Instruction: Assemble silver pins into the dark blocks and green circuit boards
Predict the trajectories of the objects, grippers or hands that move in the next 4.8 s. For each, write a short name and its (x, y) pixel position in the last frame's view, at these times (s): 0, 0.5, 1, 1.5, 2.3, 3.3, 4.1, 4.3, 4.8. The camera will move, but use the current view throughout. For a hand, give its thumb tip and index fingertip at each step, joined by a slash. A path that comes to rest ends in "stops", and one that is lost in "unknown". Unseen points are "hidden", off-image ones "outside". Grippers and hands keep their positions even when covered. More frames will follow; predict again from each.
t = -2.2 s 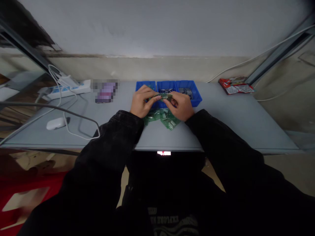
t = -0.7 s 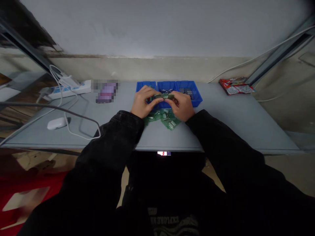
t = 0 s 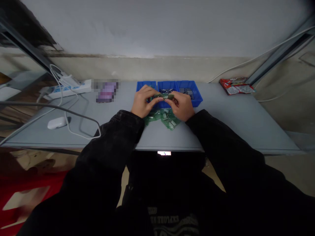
small green plastic bag of metal pins: (162, 96) (163, 96) (163, 92) (160, 95) (146, 83) (149, 93) hidden hidden hidden
small green plastic bag of metal pins: (156, 116) (156, 116) (156, 116) (156, 116) (156, 116) (156, 116) (157, 108) (159, 98) (161, 98)
left hand: (163, 97)/(161, 97) (163, 97)/(160, 98) (162, 96)/(157, 81) (159, 95)/(161, 92) (141, 81)/(139, 82) (146, 93)/(145, 94) (155, 90)/(159, 93) (164, 100)/(162, 98) (162, 100)/(162, 100)
right hand: (166, 100)/(172, 104) (164, 99)/(168, 102) (168, 95)/(171, 83) (168, 99)/(163, 91) (185, 80)/(182, 87) (158, 121)/(158, 110) (163, 103)/(162, 104) (169, 95)/(167, 98) (162, 99)/(167, 104)

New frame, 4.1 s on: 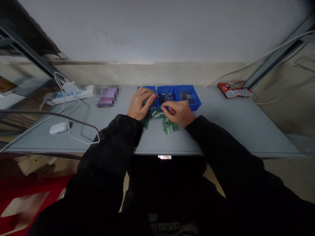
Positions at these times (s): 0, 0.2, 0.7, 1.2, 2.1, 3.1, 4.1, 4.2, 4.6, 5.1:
small green plastic bag of metal pins: (157, 113) (159, 104) (161, 104) (162, 103) (163, 100) (164, 103) (163, 101) (161, 97) (145, 92) (148, 97)
left hand: (155, 96)/(159, 98) (163, 106)/(161, 103) (162, 105)/(161, 105) (164, 106)/(160, 105) (161, 101)/(161, 95) (165, 107)/(162, 105) (160, 100)/(158, 100) (155, 95)/(154, 94) (140, 89)/(141, 86) (145, 92)/(147, 89)
right hand: (163, 108)/(162, 109) (168, 100)/(166, 103) (162, 104)/(167, 109) (166, 101)/(166, 104) (170, 98)/(168, 88) (164, 103)/(164, 107) (167, 100)/(167, 103) (169, 97)/(169, 104) (161, 109)/(161, 111) (166, 134)/(163, 121)

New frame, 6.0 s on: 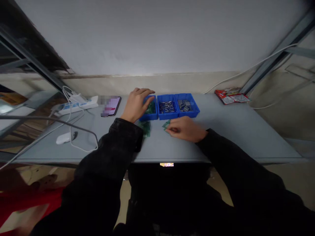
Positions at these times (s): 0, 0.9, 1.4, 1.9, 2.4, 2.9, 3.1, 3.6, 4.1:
small green plastic bag of metal pins: (168, 125) (161, 111) (162, 111) (161, 110) (159, 104) (162, 109) (163, 112) (162, 112) (160, 109)
left hand: (154, 98)/(156, 94) (166, 117)/(164, 113) (165, 114)/(163, 112) (164, 112)/(160, 111) (161, 108)/(154, 96) (162, 110)/(162, 109) (163, 112)/(163, 112) (160, 109)/(158, 110) (156, 105)/(157, 103)
right hand: (167, 130)/(172, 134) (164, 112)/(165, 112) (163, 113)/(165, 113) (164, 111)/(167, 115) (168, 112)/(158, 107) (164, 111)/(163, 108) (165, 111)/(164, 111) (166, 109)/(162, 104) (170, 109)/(159, 104)

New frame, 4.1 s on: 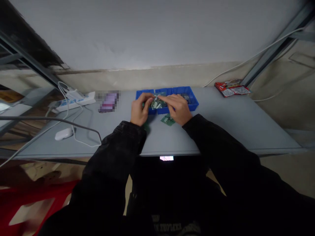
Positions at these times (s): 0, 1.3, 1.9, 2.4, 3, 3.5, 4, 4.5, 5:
small green plastic bag of metal pins: (157, 102) (158, 100) (157, 103) (159, 103) (142, 93) (147, 99) (148, 100) hidden hidden
small green plastic bag of metal pins: hidden hidden hidden hidden (144, 120) (144, 120) (145, 112) (147, 102) (162, 96)
left hand: (153, 99)/(154, 96) (151, 100)/(156, 94) (159, 104)/(157, 105) (160, 105)/(158, 104) (139, 91)/(135, 86) (145, 97)/(144, 96) unknown
right hand: (168, 102)/(156, 97) (170, 101)/(161, 95) (163, 102)/(162, 104) (163, 103)/(162, 102) (166, 102)/(164, 102) (153, 119)/(151, 118) (142, 130)/(141, 123) (149, 105)/(148, 107) (163, 100)/(165, 99)

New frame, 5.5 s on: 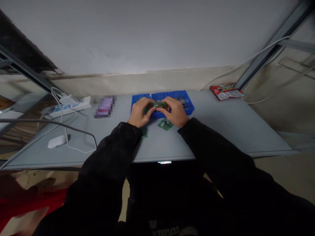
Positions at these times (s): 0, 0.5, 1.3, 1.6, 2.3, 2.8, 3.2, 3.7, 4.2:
small green plastic bag of metal pins: (158, 105) (157, 107) (158, 111) (160, 111) (140, 100) (145, 106) stops
small green plastic bag of metal pins: (165, 124) (165, 124) (165, 124) (165, 124) (165, 124) (165, 124) (159, 127) (161, 112) (157, 112)
left hand: (157, 108)/(156, 106) (157, 108)/(156, 107) (157, 108)/(156, 109) (157, 108)/(155, 109) (137, 98)/(137, 95) (143, 105)/(145, 100) (144, 105)/(147, 104) (149, 104)/(151, 96) (157, 112)/(158, 104)
right hand: (157, 108)/(160, 107) (158, 107)/(160, 108) (159, 107)/(162, 110) (161, 102)/(162, 97) (157, 108)/(157, 109) (157, 130)/(156, 124) (161, 130)/(157, 129) (161, 107)/(160, 100) (159, 105)/(159, 103)

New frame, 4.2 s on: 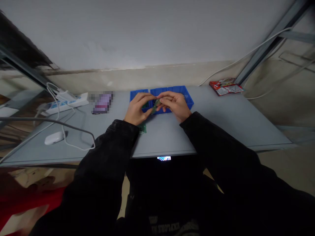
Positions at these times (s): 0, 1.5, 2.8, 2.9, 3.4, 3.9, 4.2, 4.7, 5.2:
left hand: (156, 107)/(157, 99) (154, 104)/(151, 102) (156, 107)/(154, 108) (156, 107)/(154, 106) (153, 103)/(150, 99) (149, 102)/(154, 98) (153, 105)/(154, 97) (156, 106)/(148, 111) (159, 110)/(153, 110)
right hand: (158, 99)/(158, 98) (157, 104)/(159, 100) (152, 109)/(162, 111) (152, 107)/(163, 110) (157, 100)/(163, 101) (159, 98)/(162, 95) (159, 98)/(160, 94) (159, 103)/(161, 103) (155, 108)/(157, 107)

